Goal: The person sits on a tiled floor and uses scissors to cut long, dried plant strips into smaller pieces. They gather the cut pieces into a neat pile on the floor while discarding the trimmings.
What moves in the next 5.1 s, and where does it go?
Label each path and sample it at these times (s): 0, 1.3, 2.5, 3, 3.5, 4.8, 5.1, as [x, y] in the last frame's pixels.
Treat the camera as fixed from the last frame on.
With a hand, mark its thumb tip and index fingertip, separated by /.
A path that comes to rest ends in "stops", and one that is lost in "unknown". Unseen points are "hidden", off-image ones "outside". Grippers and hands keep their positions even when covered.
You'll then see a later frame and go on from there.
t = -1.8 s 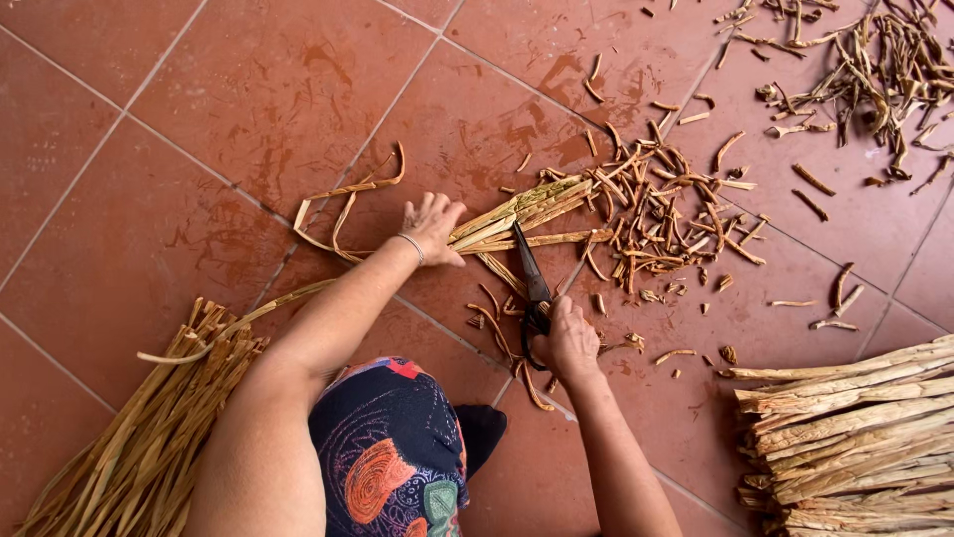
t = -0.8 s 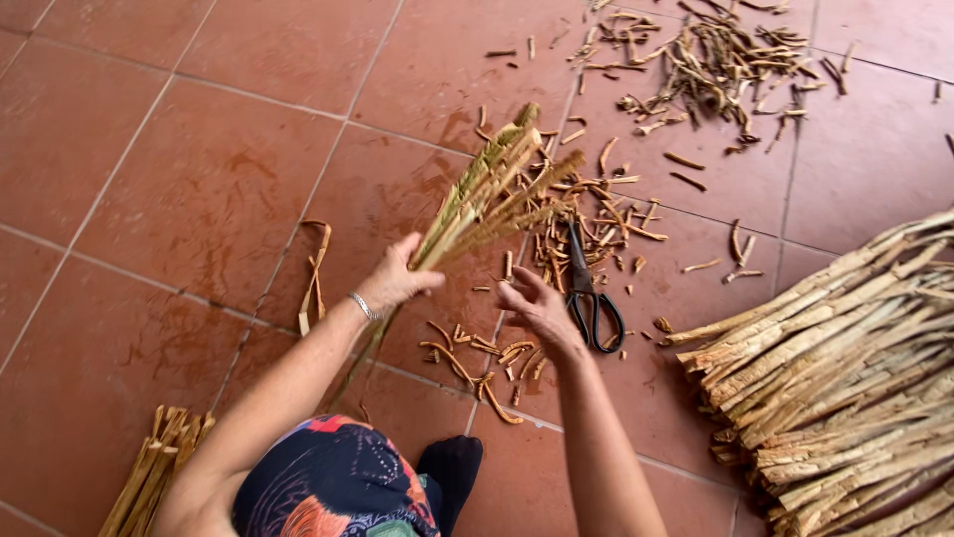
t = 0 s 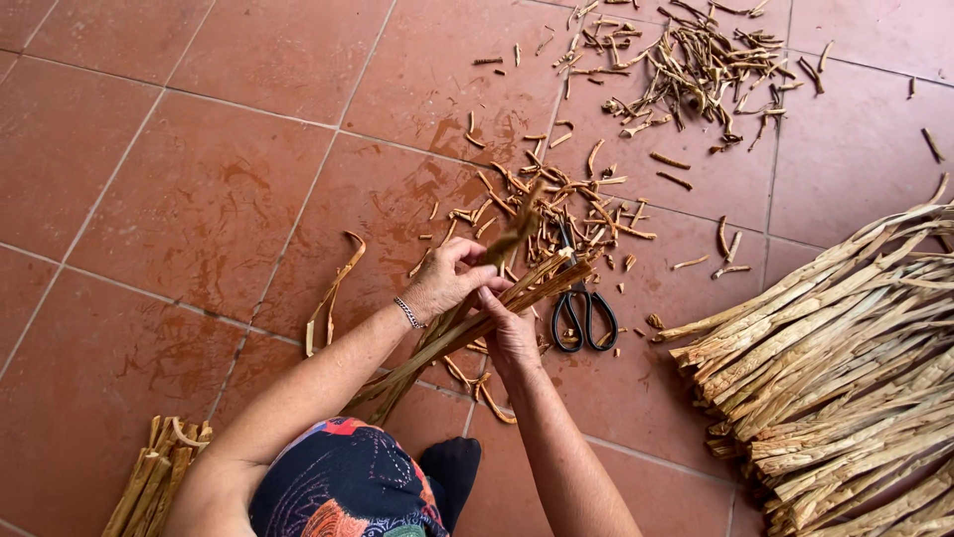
bunch of greenish dried plant strips: [462, 321] [452, 314] [452, 298] [483, 212] [267, 146] [426, 244] [421, 243]
left hand: [495, 268]/[486, 251] [500, 296]/[498, 268] [495, 268]/[498, 243] unknown
right hand: [488, 288]/[488, 278] [459, 300]/[494, 249] [510, 259]/[517, 241] [450, 333]/[474, 204] [505, 290]/[497, 259] [575, 306]/[593, 293] [579, 324]/[599, 302]

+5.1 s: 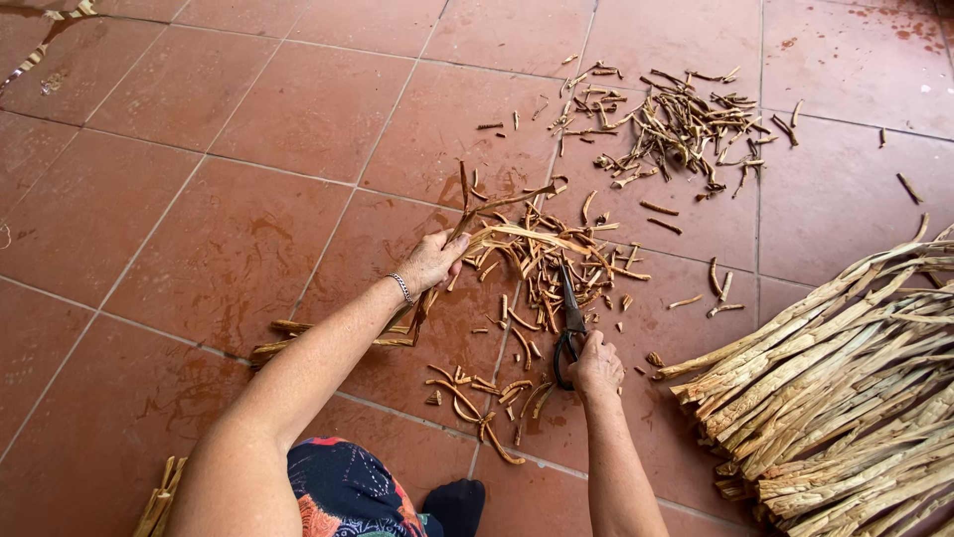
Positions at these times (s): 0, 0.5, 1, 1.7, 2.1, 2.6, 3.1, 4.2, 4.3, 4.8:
black metal scissors: [572, 321] [622, 302] [537, 283] [528, 295] [534, 289] [504, 292] [558, 287] [584, 296] [576, 300] [537, 317]
bunch of greenish dried plant strips: [422, 283] [410, 274] [414, 278] [416, 285] [419, 286] [422, 287] [410, 279] [404, 255] stops
left hand: [465, 239]/[469, 248] [446, 224]/[451, 234] [459, 237]/[456, 241] [465, 242]/[464, 243] [466, 250]/[466, 249] [463, 252]/[466, 241] [454, 241]/[452, 247] [437, 223]/[434, 240] stops
right hand: [571, 364]/[590, 343] [612, 308]/[603, 303] [534, 298]/[531, 284] [525, 308]/[523, 299] [518, 306]/[526, 297] [488, 320]/[524, 289] [544, 300]/[537, 297] [590, 297]/[556, 301] [581, 303]/[548, 309] [540, 315]/[525, 329]

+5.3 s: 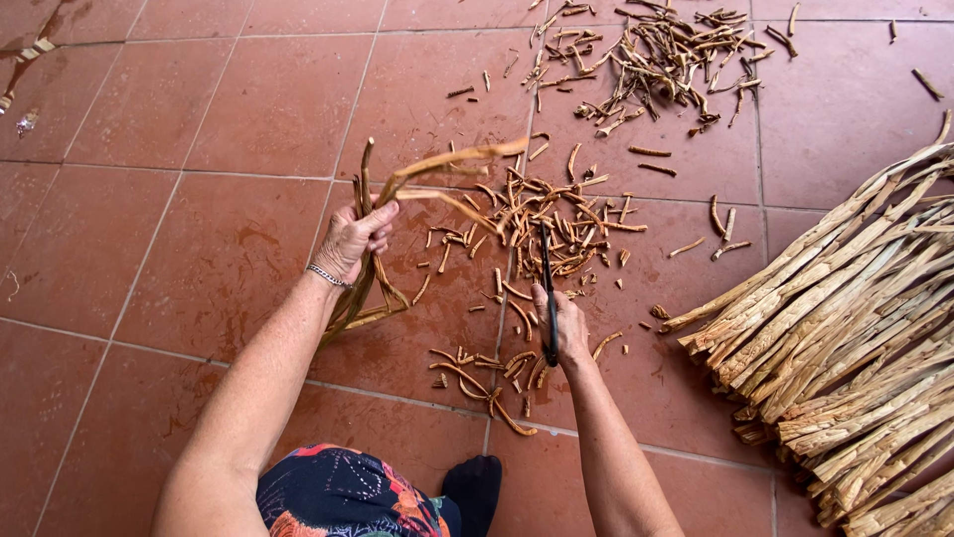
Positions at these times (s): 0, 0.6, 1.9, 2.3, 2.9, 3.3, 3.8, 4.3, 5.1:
bunch of greenish dried plant strips: [362, 239] [368, 192] [426, 248] outside outside outside outside stops
left hand: [392, 207]/[393, 211] [389, 168]/[396, 166] unknown
right hand: [534, 289]/[541, 308] [508, 327]/[530, 295] [528, 333]/[526, 274] outside outside outside outside outside [921, 398]/outside

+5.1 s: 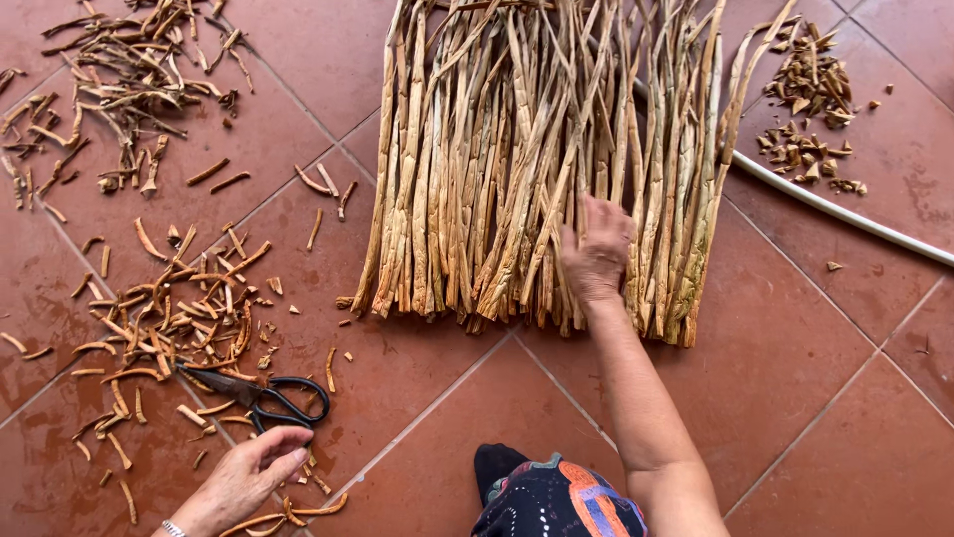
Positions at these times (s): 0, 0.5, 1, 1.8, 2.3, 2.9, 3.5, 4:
small bunch of thick dried plant strips: [394, 167] [394, 167] [402, 157] [339, 169] stops
left hand: [301, 454]/[308, 441] [325, 409]/[327, 395] [429, 279]/[374, 239] [426, 266]/[403, 241] [406, 257]/[387, 250] [434, 284]/[434, 285] [396, 268]/[407, 266] [491, 283]/[478, 280]
right hand: [558, 228]/[578, 201] [501, 247]/[508, 230] [492, 243]/[494, 218] [445, 265]/[437, 239] [490, 257]/[494, 244] [463, 279]/[463, 263] [491, 277]/[494, 270] [501, 294]/[509, 277]

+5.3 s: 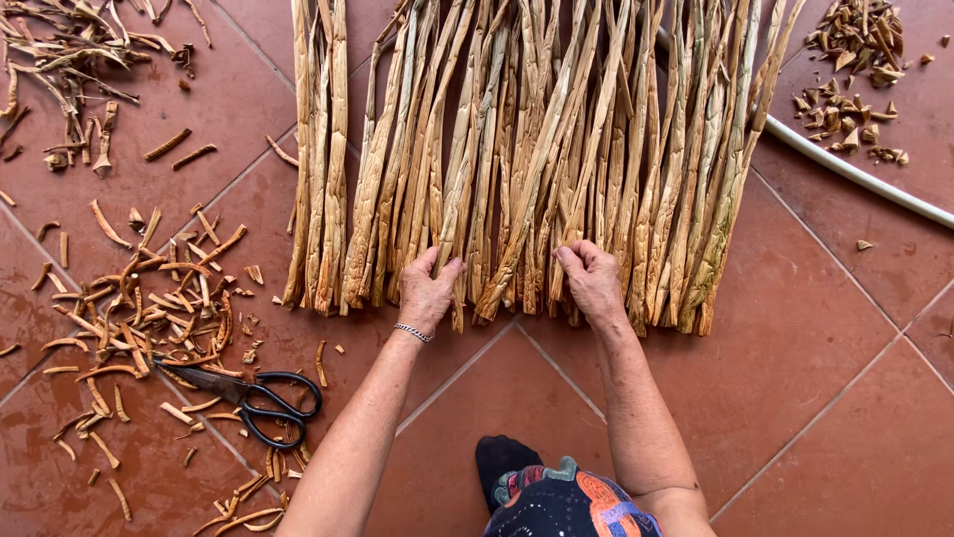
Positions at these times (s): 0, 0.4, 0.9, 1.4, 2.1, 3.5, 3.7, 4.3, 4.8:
thin bunch of tan dried plant strips: [458, 172] [477, 165] [306, 167] [448, 176] [433, 177] [335, 203] [365, 210] [371, 221] [363, 229]
wide tan dried plant strip: hidden hidden hidden [581, 157] [587, 154] [593, 152] [598, 151] [636, 147] [631, 159]
left hand: [460, 261]/[460, 253] [479, 271]/[481, 269] [381, 234]/[378, 225] [457, 268]/[450, 271] [455, 262]/[453, 254] [399, 255]/[407, 247] [415, 266]/[419, 259] [419, 277]/[422, 272] [417, 285]/[419, 281]
right hand: [563, 250]/[561, 260] [484, 295]/[486, 291] [544, 258]/[550, 244] [539, 272]/[553, 264] [596, 254]/[592, 250] [562, 238]/[579, 229] [598, 218]/[595, 215] [630, 215]/[627, 220] [599, 239]/[607, 237]

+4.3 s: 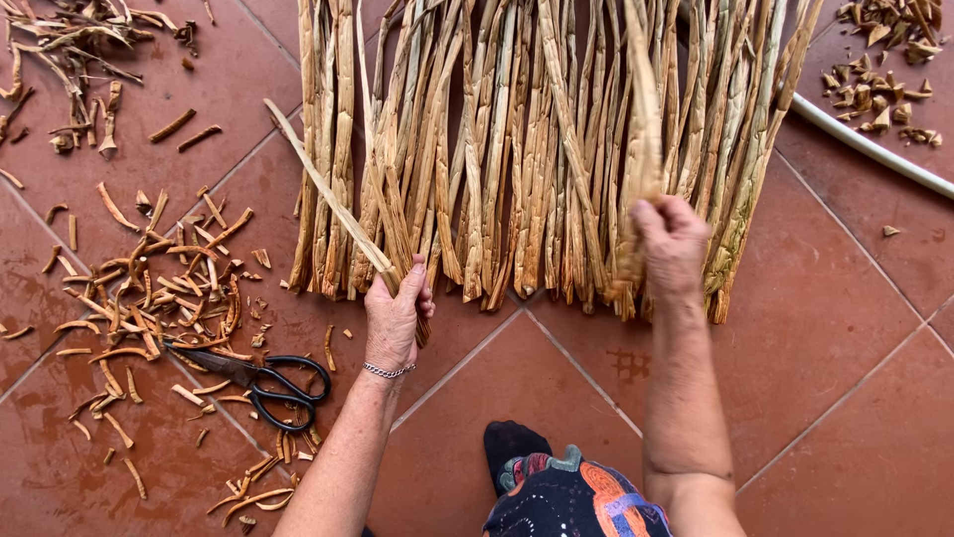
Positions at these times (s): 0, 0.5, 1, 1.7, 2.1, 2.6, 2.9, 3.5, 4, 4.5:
thin bunch of tan dried plant strips: [370, 212] [362, 220] [349, 219] [424, 244] [409, 337] outside outside outside outside outside
left hand: [419, 269]/[423, 263] [417, 277]/[420, 272] [392, 269]/[399, 262] [417, 353]/[428, 366] [354, 447]/[352, 438] outside outside outside outside outside
right hand: [637, 205]/[633, 210] [604, 229]/[613, 227] [530, 245]/[543, 220] [427, 269]/[420, 259] [450, 216]/[440, 223] outside outside outside outside outside

